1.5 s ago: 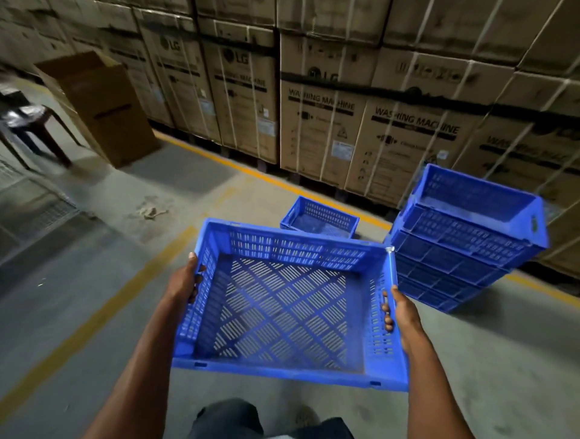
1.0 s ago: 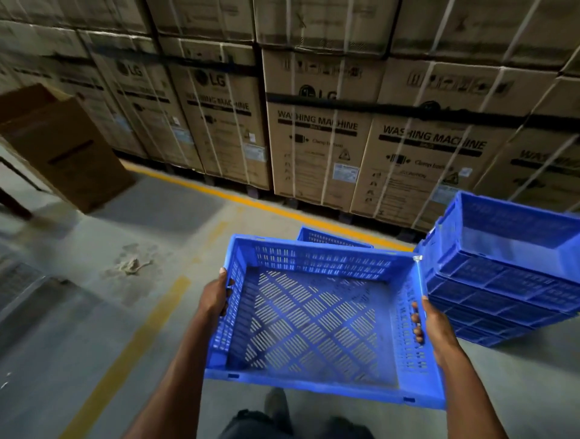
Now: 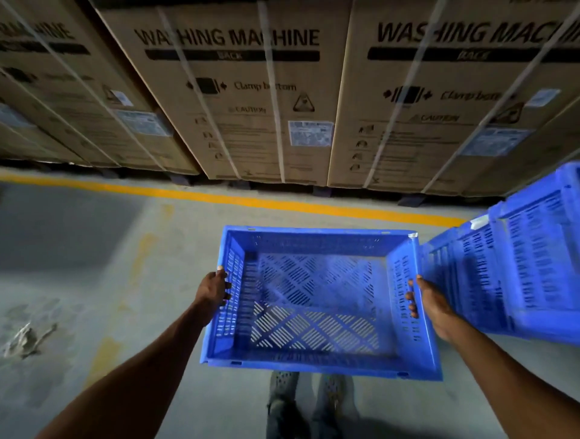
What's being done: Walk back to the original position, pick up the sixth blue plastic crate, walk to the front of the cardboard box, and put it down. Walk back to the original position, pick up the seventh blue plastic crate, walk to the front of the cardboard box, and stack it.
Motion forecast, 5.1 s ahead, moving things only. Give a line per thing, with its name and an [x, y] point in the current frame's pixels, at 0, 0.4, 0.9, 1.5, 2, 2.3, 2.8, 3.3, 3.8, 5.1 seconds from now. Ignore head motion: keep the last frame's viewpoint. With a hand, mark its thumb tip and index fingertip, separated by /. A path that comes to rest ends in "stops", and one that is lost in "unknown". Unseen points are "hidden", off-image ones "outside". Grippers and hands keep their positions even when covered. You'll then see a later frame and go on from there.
blue plastic crate: [319, 300] [318, 271] [315, 263] [314, 265] [314, 266] [315, 264] [312, 268] [312, 268] [312, 268] hidden
left hand: [220, 266]/[229, 279] [242, 244]/[248, 253] [244, 240]/[252, 247] [245, 239]/[248, 245] [247, 240]/[250, 248] [247, 251]/[243, 254] [243, 298]/[256, 312] outside unknown
right hand: [417, 277]/[408, 287] [392, 259]/[385, 266] [384, 254]/[377, 259] [385, 256]/[377, 261] [386, 259]/[380, 266] [382, 269]/[393, 273] [460, 380]/[439, 377] outside unknown

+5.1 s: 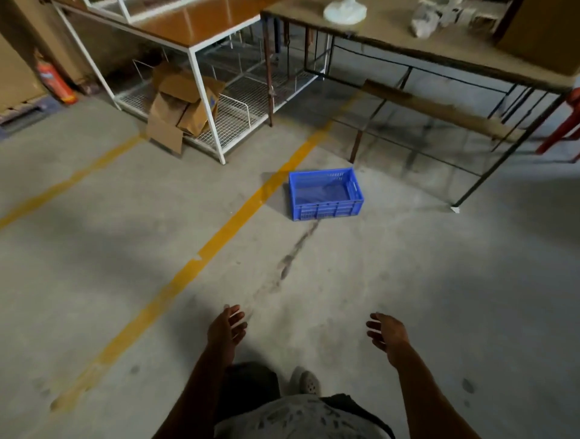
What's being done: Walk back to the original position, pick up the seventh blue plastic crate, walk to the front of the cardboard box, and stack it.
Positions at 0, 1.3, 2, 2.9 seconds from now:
blue plastic crate: [325, 193] [325, 193] [325, 194] [331, 169]
left hand: [231, 309]/[243, 312] [299, 150]/[302, 156] [293, 187]/[289, 194] [290, 149]/[294, 155]
right hand: [376, 317]/[369, 321] [374, 146]/[371, 151] [356, 181]/[359, 188] [371, 149]/[368, 155]

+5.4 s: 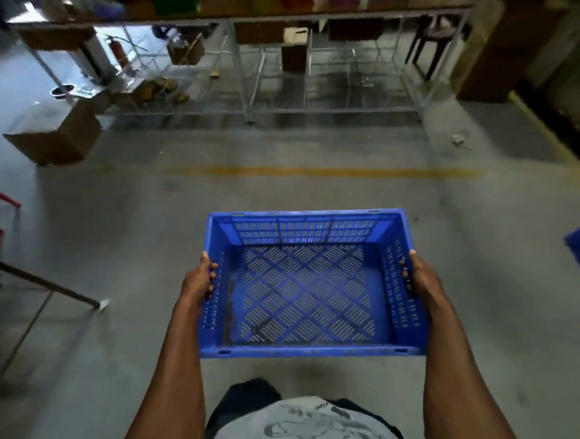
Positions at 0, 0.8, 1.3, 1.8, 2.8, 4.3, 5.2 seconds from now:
blue plastic crate: [310, 284] [498, 206] outside outside outside outside outside
left hand: [206, 252]/[219, 268] [454, 132]/[449, 150] outside/[571, 146] outside outside outside outside
right hand: [411, 252]/[400, 268] outside outside outside outside outside outside

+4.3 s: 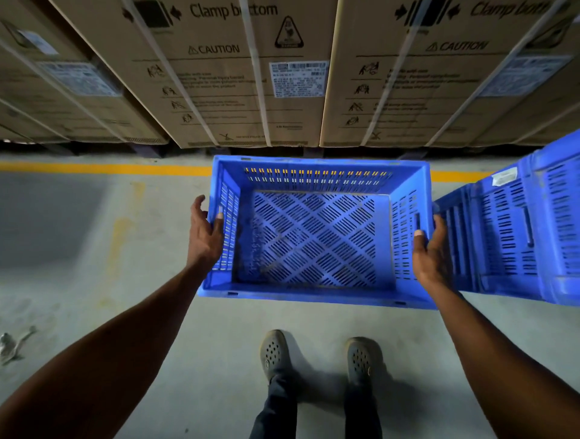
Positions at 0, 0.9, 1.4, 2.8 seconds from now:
blue plastic crate: [317, 231] [319, 243] [319, 239] [323, 247]
left hand: [220, 215]/[206, 200] [221, 255]/[207, 227] [227, 256]/[209, 228] [227, 261]/[208, 241]
right hand: [419, 231]/[437, 217] [424, 274]/[438, 243] [426, 271]/[438, 237] [425, 270]/[447, 239]

